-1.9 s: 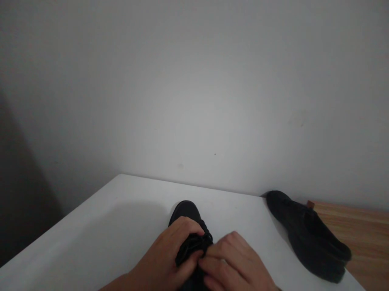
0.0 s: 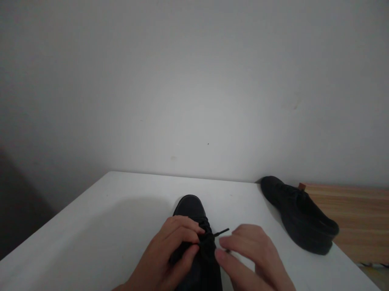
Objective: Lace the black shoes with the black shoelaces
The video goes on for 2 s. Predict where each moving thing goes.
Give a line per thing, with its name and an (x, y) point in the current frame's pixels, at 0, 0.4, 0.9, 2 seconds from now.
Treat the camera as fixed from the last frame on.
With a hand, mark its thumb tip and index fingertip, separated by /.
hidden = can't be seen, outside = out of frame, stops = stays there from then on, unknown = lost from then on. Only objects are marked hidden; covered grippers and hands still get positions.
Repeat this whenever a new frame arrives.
black shoelace: (211, 241) (203, 247) (195, 233) (199, 238)
left hand: (190, 245)/(201, 249) (196, 279)/(181, 279) (159, 204)/(166, 232) (176, 244)/(178, 251)
right hand: (227, 257)/(212, 252) (212, 250)/(197, 234) (222, 230)/(220, 235) (218, 235)/(216, 245)

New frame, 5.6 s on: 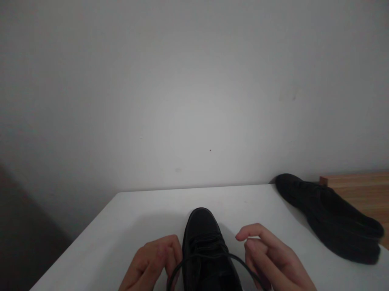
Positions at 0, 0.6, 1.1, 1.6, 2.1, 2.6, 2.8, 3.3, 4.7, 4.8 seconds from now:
black shoelace: (208, 255) (210, 255) (210, 255) (208, 254) (210, 253) (209, 250) (209, 250) (208, 249) (207, 245) (207, 246)
left hand: (168, 245)/outside (191, 248)/(191, 257) (195, 257)/(187, 266) (187, 254)/(188, 262) (192, 254)/(189, 257) (189, 252)/(185, 257) (188, 250)/(184, 257) (190, 247)/(186, 251) (180, 239)/(179, 250) (180, 239)/(179, 249)
right hand: (247, 235)/(232, 241) (228, 247)/(226, 256) (226, 245)/(227, 256) (231, 244)/(232, 259) (232, 241)/(228, 248) (231, 241)/(227, 251) (233, 240)/(228, 249) (232, 241)/(226, 242) (238, 234)/(237, 250) (238, 234)/(237, 250)

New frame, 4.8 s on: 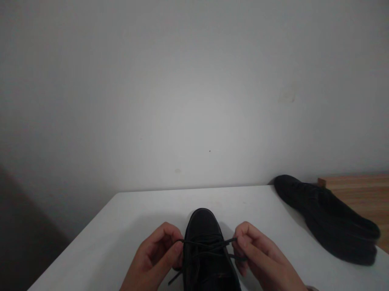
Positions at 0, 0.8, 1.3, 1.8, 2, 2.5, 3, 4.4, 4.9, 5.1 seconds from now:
left hand: (181, 240)/(180, 249) (178, 232)/(175, 226) (173, 223)/(174, 218) (172, 227)/(173, 249) (173, 234)/(170, 290) (195, 246)/(188, 255) (196, 247)/(188, 256) (187, 241)/(187, 250) (193, 245)/(191, 253) (191, 245)/(189, 253)
right hand: (239, 234)/(237, 251) (246, 223)/(240, 219) (248, 220)/(241, 217) (246, 221)/(241, 230) (246, 219)/(239, 242) (226, 242)/(226, 249) (222, 239)/(225, 251) (227, 240)/(226, 246) (227, 242)/(227, 248) (231, 241)/(228, 247)

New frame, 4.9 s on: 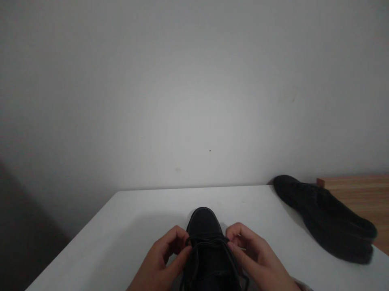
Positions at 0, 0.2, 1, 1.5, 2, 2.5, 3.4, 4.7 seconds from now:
left hand: (193, 243)/(191, 251) (191, 243)/(189, 251) (190, 243)/(188, 250) (191, 243)/(188, 251) (192, 244)/(189, 251) (187, 237)/(187, 247) (182, 232)/(180, 240) (189, 236)/(183, 235)
right hand: (226, 240)/(226, 247) (230, 240)/(227, 246) (230, 238)/(229, 245) (230, 238)/(230, 246) (227, 239)/(226, 241) (231, 230)/(232, 241) (238, 227)/(234, 227) (224, 243)/(223, 230)

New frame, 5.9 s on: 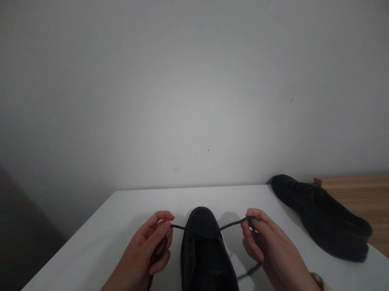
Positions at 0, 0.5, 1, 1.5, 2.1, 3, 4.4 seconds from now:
black shoelace: (204, 234) (204, 239) (204, 237) (204, 236) (205, 233) (204, 226) (203, 229)
left hand: (173, 219)/(173, 222) (168, 238)/outside (190, 239)/(193, 240) (186, 236)/(189, 243) (189, 239)/(190, 242) (170, 227)/(165, 230) (173, 222)/(169, 234)
right hand: (246, 214)/(245, 220) (259, 232)/(241, 274) (220, 235)/(215, 234) (222, 231)/(219, 238) (225, 233)/(220, 234) (241, 223)/(241, 224) (240, 219)/(242, 227)

